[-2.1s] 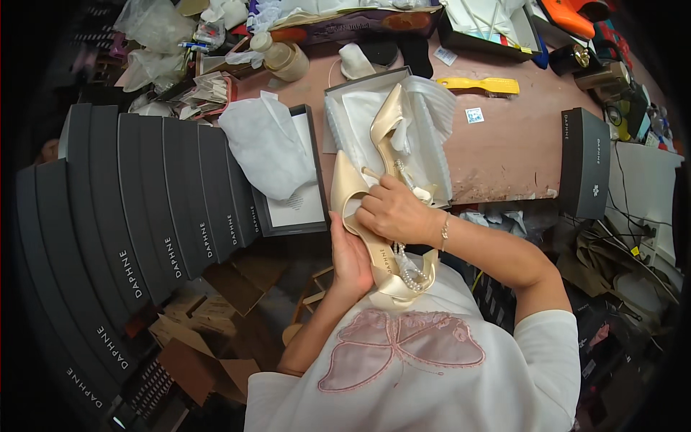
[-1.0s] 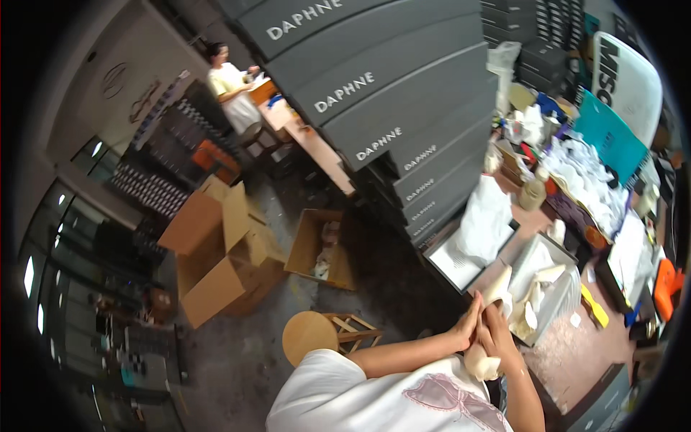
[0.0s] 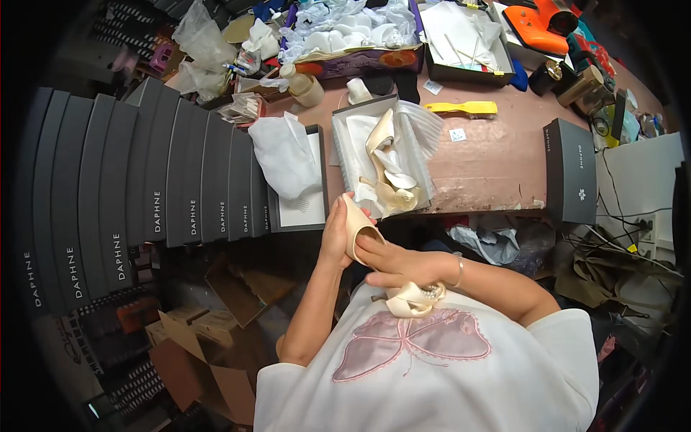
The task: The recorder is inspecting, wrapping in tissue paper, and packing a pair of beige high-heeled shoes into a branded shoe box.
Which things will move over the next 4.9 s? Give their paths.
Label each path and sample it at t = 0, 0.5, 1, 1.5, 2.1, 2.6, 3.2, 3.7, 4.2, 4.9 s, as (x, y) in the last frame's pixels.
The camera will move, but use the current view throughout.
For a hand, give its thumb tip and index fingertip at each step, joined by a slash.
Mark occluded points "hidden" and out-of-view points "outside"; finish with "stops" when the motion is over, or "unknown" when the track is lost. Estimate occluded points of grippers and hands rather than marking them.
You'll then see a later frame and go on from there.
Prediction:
beige high-heeled shoe: (378, 254) (373, 236) (342, 238) (370, 231) (371, 214) (356, 224) (359, 224) (364, 221) (401, 216) (465, 173)
white toe-shaper insert: (365, 193) (365, 193) (375, 208) (372, 212) (368, 186) (348, 204) (359, 200) hidden hidden hidden
crumpled white tissue wad: (393, 168) (393, 168) (393, 168) (393, 168) (393, 168) (400, 167) (402, 155) (351, 197) (402, 183) (469, 156)
left hand: (339, 198)/(355, 194) (340, 177)/(355, 175) (328, 211)/(349, 210) (348, 194)/(363, 188) (349, 186)/(363, 183) (345, 204)/(359, 202) (336, 198)/(363, 204) (341, 196)/(363, 196) (371, 176)/(421, 191) (375, 178)/(382, 167)
right hand: (363, 281)/(360, 253) (347, 261)/(349, 227) (376, 194)/(386, 190) (380, 203)/(371, 193) (360, 204)/(367, 200) (401, 159)/(400, 148) (405, 167)/(395, 153) (358, 202)/(355, 188) (411, 185)/(424, 136) (489, 192)/(485, 163)

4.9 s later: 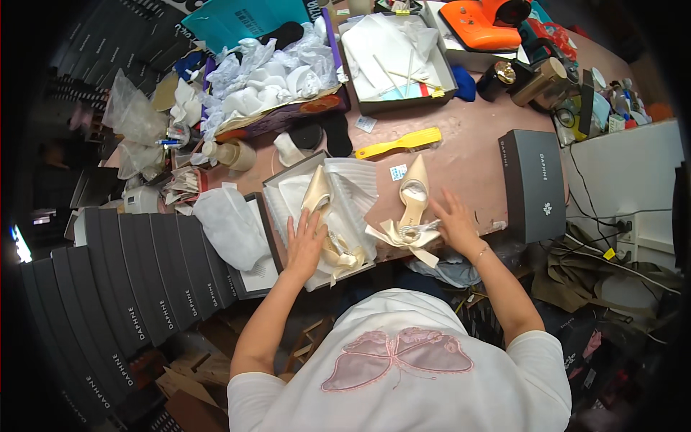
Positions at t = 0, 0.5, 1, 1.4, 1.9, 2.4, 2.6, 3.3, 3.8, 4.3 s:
beige high-heeled shoe: (411, 213) (419, 182) (362, 221) (371, 224) (364, 224) (355, 237) (319, 242) (265, 294) (258, 272) (296, 245)
beige high-heeled shoe: (324, 221) (321, 189) (321, 226) (331, 231) (324, 214) (327, 222) (326, 220) (322, 215) stops
left hand: (317, 238)/(322, 226) (314, 236)/(319, 220) (307, 243)/(328, 234) (311, 231)/(339, 229) (312, 252)/(334, 238) (334, 256)/(321, 223) (316, 250)/(321, 211) (307, 299)/(267, 263) (279, 286)/(267, 234) (262, 244)/(308, 226)
right hand: (441, 226)/(432, 199) (410, 226)/(407, 211) (373, 211)/(347, 218) (385, 207)/(353, 222) (380, 253)/(357, 247) (370, 234)/(350, 248) (332, 240)/(328, 245) (345, 307)/(339, 292) (317, 307)/(313, 283) (318, 312)/(319, 293)

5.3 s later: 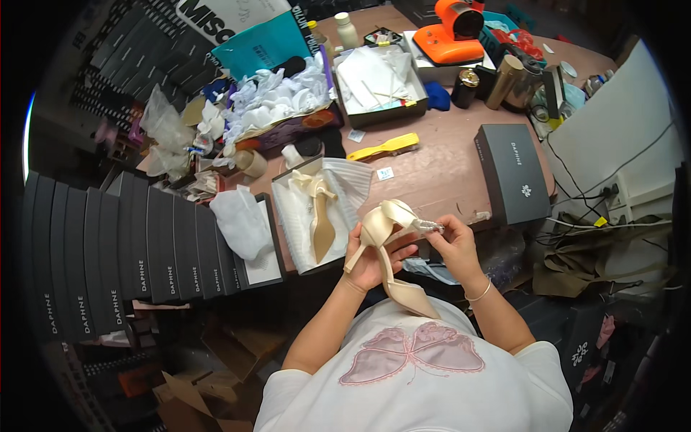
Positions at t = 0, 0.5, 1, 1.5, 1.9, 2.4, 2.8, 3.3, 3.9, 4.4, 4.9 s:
beige high-heeled shoe: (387, 257) (401, 258) (523, 244) (581, 213) (470, 221) (334, 257) (329, 255) (326, 220) (332, 204) (285, 238) (319, 238)
white tissue shoe bag: (241, 222) (241, 222) (241, 222) (241, 222) (241, 222) (241, 222) (241, 222) (256, 226) (261, 186) (235, 205) (299, 191)
left hand: (357, 221)/(401, 221) (381, 217)/(412, 220) (382, 260)/(393, 267) (362, 287)/(368, 292) (345, 288)/(352, 288) (320, 245)/(331, 230) (328, 228)/(343, 222) (240, 185)/(235, 183) (245, 214)/(240, 219) (241, 239)/(243, 224) (285, 228)/(282, 205)
right hand: (428, 233)/(429, 229) (413, 323)/(403, 285) (470, 263)/(496, 246) (526, 232)/(558, 224) (445, 248)/(462, 235) (345, 305)/(348, 254) (360, 223)/(315, 215) (356, 269)/(346, 234) (374, 218)/(340, 208) (292, 236)/(288, 236) (329, 234)/(317, 225)

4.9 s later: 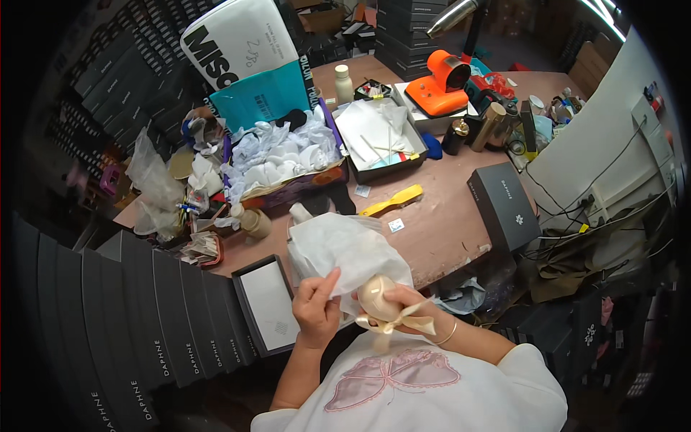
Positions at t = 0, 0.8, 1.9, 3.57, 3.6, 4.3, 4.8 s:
beige high-heeled shoe: (378, 297) (445, 230) stops
beige high-heeled shoe: (337, 268) (335, 265) (441, 267) (387, 288) (385, 293) (295, 284) (402, 271)
white tissue shoe bag: (343, 254) (446, 224) stops
white tissue shoe bag: (321, 279) (321, 279) (345, 262) (381, 304) (379, 310) (288, 281) (392, 272)
left hand: (335, 292)/(336, 270) (349, 277)/(339, 275) (332, 241)/(331, 239) (411, 368)/(419, 364) (408, 370)/(415, 365) (300, 298)/(299, 289) (364, 301)/(358, 278)
right hand: (384, 292)/(361, 285) (446, 262)/(444, 248) (458, 300)/(438, 266) (395, 319)/(387, 300) (392, 321)/(386, 301) (376, 331)/(352, 309) (409, 259)/(394, 257)

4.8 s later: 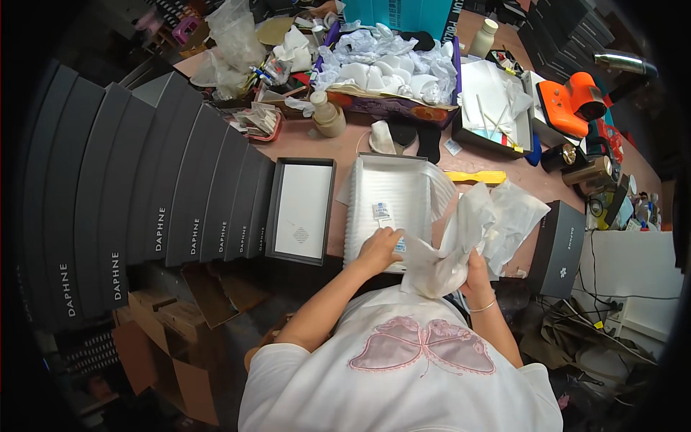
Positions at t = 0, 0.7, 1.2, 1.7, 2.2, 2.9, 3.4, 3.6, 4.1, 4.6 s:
beige high-heeled shoe: (507, 227) (507, 227) (507, 227) (507, 227) (495, 225) (448, 273) (425, 248) (426, 253) (424, 230) (444, 240)
beige high-heeled shoe: (453, 251) (365, 209) (364, 217) hidden hidden hidden hidden hidden hidden hidden
white tissue shoe bag: (512, 222) (512, 222) (512, 222) (512, 222) (502, 223) (402, 218) (376, 185) (379, 192) (377, 225) (384, 209)
white tissue shoe bag: (448, 248) (369, 221) (367, 225) hidden hidden hidden hidden hidden hidden hidden
white ribbed foam sheet: (405, 200) (405, 200) (405, 200) (397, 212) (410, 208) (437, 240) stops
left hand: (397, 254)/(404, 229) (364, 217)/(365, 214) (340, 261)/(345, 267) (358, 236)/(359, 236) (391, 231)/(389, 209) (356, 171)/(365, 178) (366, 237)/(353, 215) (354, 224)/(360, 208) (374, 226)/(368, 207) (355, 212)/(353, 200)
right hand: (467, 244)/(452, 232) (371, 233)/(382, 211) (372, 253)/(378, 235) (413, 256)/(412, 250) (475, 220)/(475, 217) (458, 288)/(447, 263) (472, 251)/(433, 235) (468, 255)/(431, 240) (455, 220)/(434, 214) (462, 231)/(442, 214)

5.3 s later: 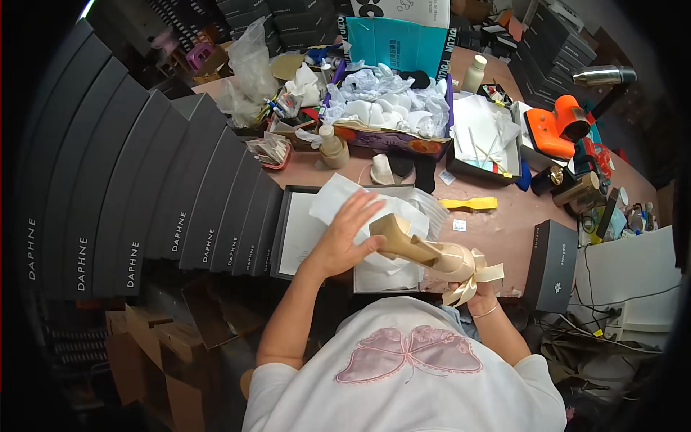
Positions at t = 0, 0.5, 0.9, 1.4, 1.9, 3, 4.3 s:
beige high-heeled shoe: (432, 254) (392, 230) (395, 237) (403, 243) (407, 241) (405, 236) (414, 278)
left hand: (382, 236)/(380, 201) (379, 230)/(389, 239) (377, 243)/(382, 248) (388, 251)/(391, 254) (390, 250)/(393, 253) (381, 247)/(387, 247) (392, 298)/(388, 283)
right hand: (479, 249)/(448, 248) (449, 237)/(440, 232) (391, 284)/(391, 273) (398, 289)/(396, 281) (407, 287)/(402, 272) (396, 277)/(396, 257) (455, 222)/(414, 238)

